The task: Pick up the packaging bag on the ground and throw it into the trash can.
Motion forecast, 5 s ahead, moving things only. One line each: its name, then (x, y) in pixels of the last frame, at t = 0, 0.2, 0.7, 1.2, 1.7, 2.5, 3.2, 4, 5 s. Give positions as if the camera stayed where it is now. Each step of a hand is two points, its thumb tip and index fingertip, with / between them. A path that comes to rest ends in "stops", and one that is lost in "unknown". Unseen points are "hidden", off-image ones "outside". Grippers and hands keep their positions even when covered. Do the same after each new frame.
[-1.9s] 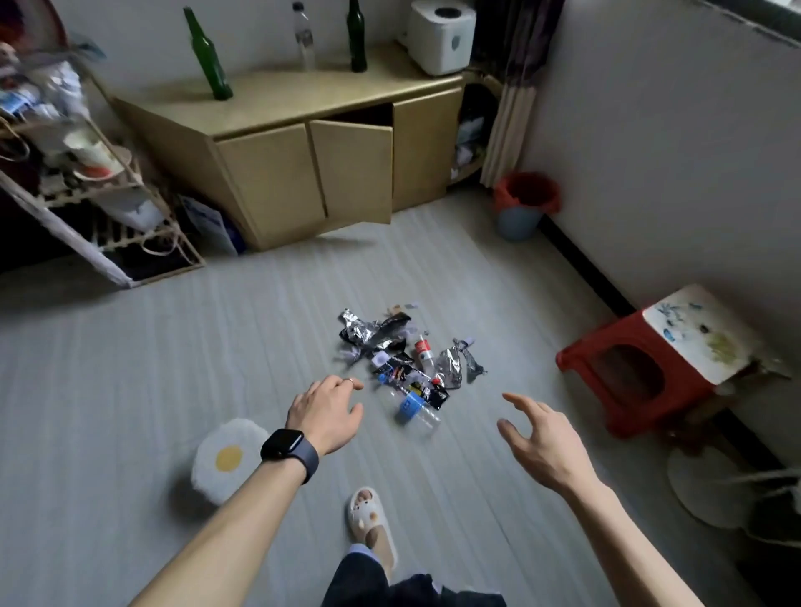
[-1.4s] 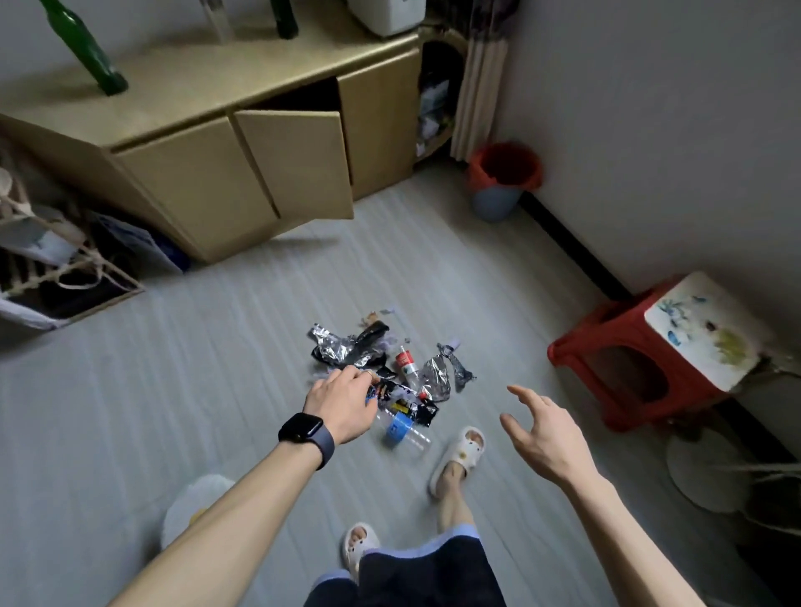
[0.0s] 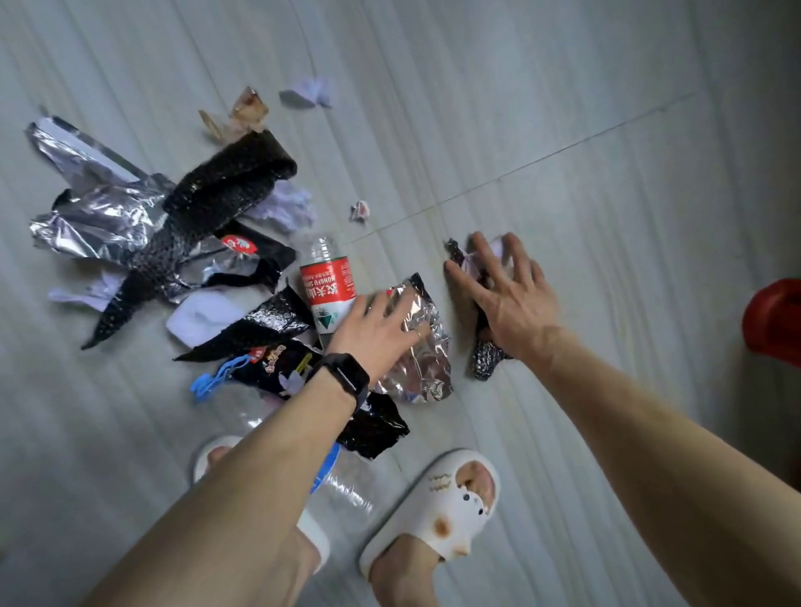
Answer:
crumpled silver foil bag: (419, 348) (413, 347) (447, 394) hidden hidden hidden hidden hidden outside
small black wrapper scrap with white paper: (482, 313) (482, 327) (513, 438) hidden hidden hidden hidden hidden outside
left hand: (384, 339)/(426, 314) (380, 337)/(396, 337) (382, 362)/(402, 342) unknown
right hand: (495, 311)/(453, 258) (491, 332)/(472, 288) (542, 424)/(548, 408) unknown

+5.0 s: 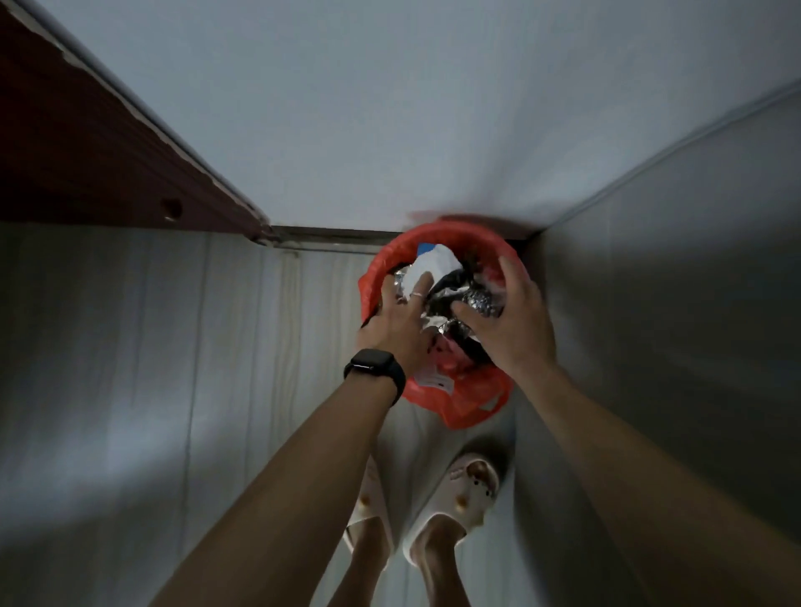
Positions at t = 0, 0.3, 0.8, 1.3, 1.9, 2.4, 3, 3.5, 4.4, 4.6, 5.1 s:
crumpled silver foil bag: (429, 282) (433, 311) (432, 307) (436, 317) (436, 317) hidden hidden hidden hidden hidden hidden
small black wrapper scrap with white paper: (478, 303) (459, 284) (457, 283) (468, 292) hidden hidden hidden hidden hidden hidden hidden
left hand: (430, 323)/(428, 274) (441, 339)/(441, 289) (431, 340)/(441, 295) (373, 373)/(372, 344) unknown
right hand: (456, 304)/(501, 259) (458, 334)/(466, 296) (456, 339)/(456, 302) (467, 379)/(454, 340) unknown

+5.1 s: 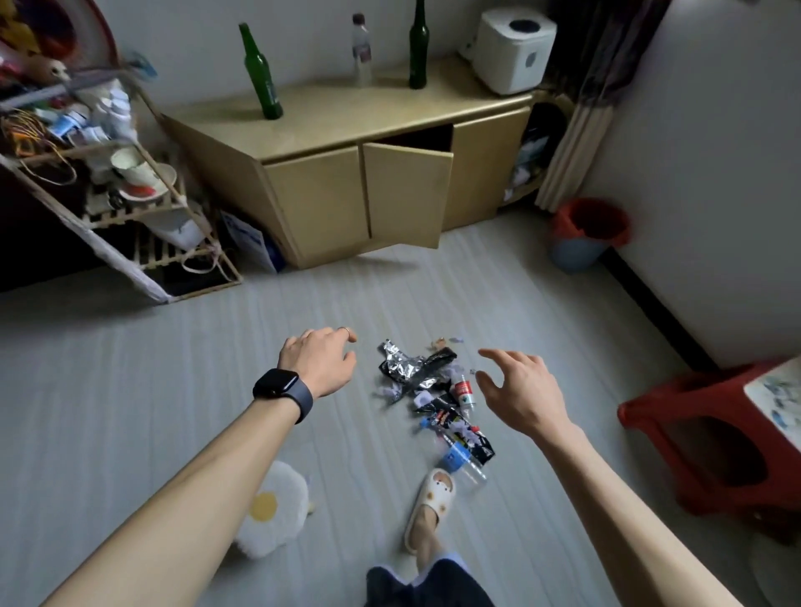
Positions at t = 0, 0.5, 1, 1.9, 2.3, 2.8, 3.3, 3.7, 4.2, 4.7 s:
long silver and black foil wrapper: (398, 363) (398, 363) (398, 363) (397, 361) (397, 355) (407, 328) (456, 288) (532, 338) outside outside
black foil bag with red logo: hidden hidden (419, 318) (419, 371) (415, 368) (435, 340) (498, 335) (549, 425) outside outside
long black bubble wrap strip: (428, 369) (428, 369) (428, 369) (428, 369) (426, 357) (455, 327) (526, 320) (489, 480) stops
left hand: (350, 347)/(353, 335) (352, 285)/(355, 281) (366, 317)/(371, 315) (384, 366)/(391, 364) (386, 349)/(387, 348) (394, 319)/(395, 319) (434, 279)/(434, 279) (506, 316)/(507, 318) outside outside
right hand: (477, 372)/(478, 349) (436, 300)/(439, 290) (418, 333)/(431, 327) (413, 374)/(416, 367) (411, 371)/(414, 367) (430, 346)/(433, 340) (488, 336)/(494, 337) (532, 421)/(544, 431) outside outside

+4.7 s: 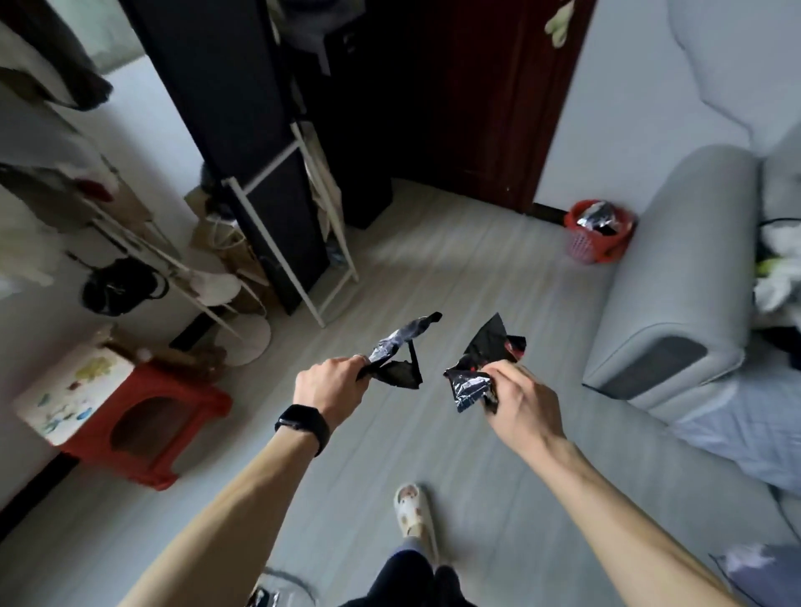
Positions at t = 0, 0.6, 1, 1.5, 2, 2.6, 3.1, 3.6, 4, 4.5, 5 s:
long silver and black foil wrapper: (399, 348) (522, 202) (563, 155) (600, 134) (601, 162) (592, 212) (590, 222) (593, 220) (602, 187) hidden hidden
black foil bag with red logo: (482, 363) (580, 219) (620, 165) (643, 141) (627, 165) (604, 219) (602, 230) (605, 223) (614, 187) (614, 187) hidden
left hand: (369, 370)/(368, 362) (501, 211)/(495, 212) (547, 158)/(541, 162) (587, 137)/(581, 143) (585, 167)/(586, 170) (583, 227)/(581, 229) (584, 232)/(583, 237) (588, 234)/(586, 232) (592, 196)/(591, 199) (558, 104)/(557, 108) (474, 137)/(461, 139)
right hand: (484, 407)/(483, 380) (575, 258)/(577, 237) (615, 195)/(618, 179) (640, 158)/(642, 151) (622, 178)/(624, 172) (600, 238)/(598, 232) (593, 238)/(592, 241) (594, 239)/(597, 231) (608, 203)/(610, 198) (588, 103)/(586, 97) (498, 105)/(484, 110)

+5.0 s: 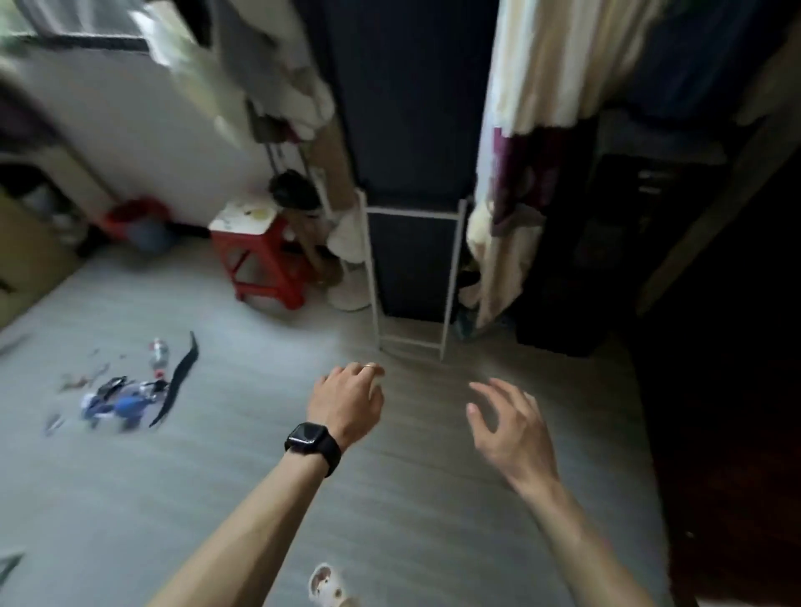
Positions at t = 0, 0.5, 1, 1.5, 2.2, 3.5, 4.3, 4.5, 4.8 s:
long black bubble wrap strip: (179, 377) (179, 377) (179, 377) (179, 377) (179, 377) (189, 358) (98, 277) (48, 255) outside
black and yellow snack bag with white paper: (133, 389) (133, 389) (133, 389) (133, 389) (133, 389) (136, 386) (46, 287) (24, 267) outside
left hand: (379, 386)/(384, 370) (23, 405)/(36, 392) outside outside outside (124, 384)/(130, 382) (27, 286)/(37, 287) (3, 262)/(19, 263) outside
right hand: (472, 409)/(473, 390) (150, 365)/(153, 347) (39, 300)/(39, 289) outside (33, 294)/(58, 283) (183, 374)/(180, 359) (93, 273)/(100, 269) (55, 250)/(52, 244) (5, 238)/(22, 238)

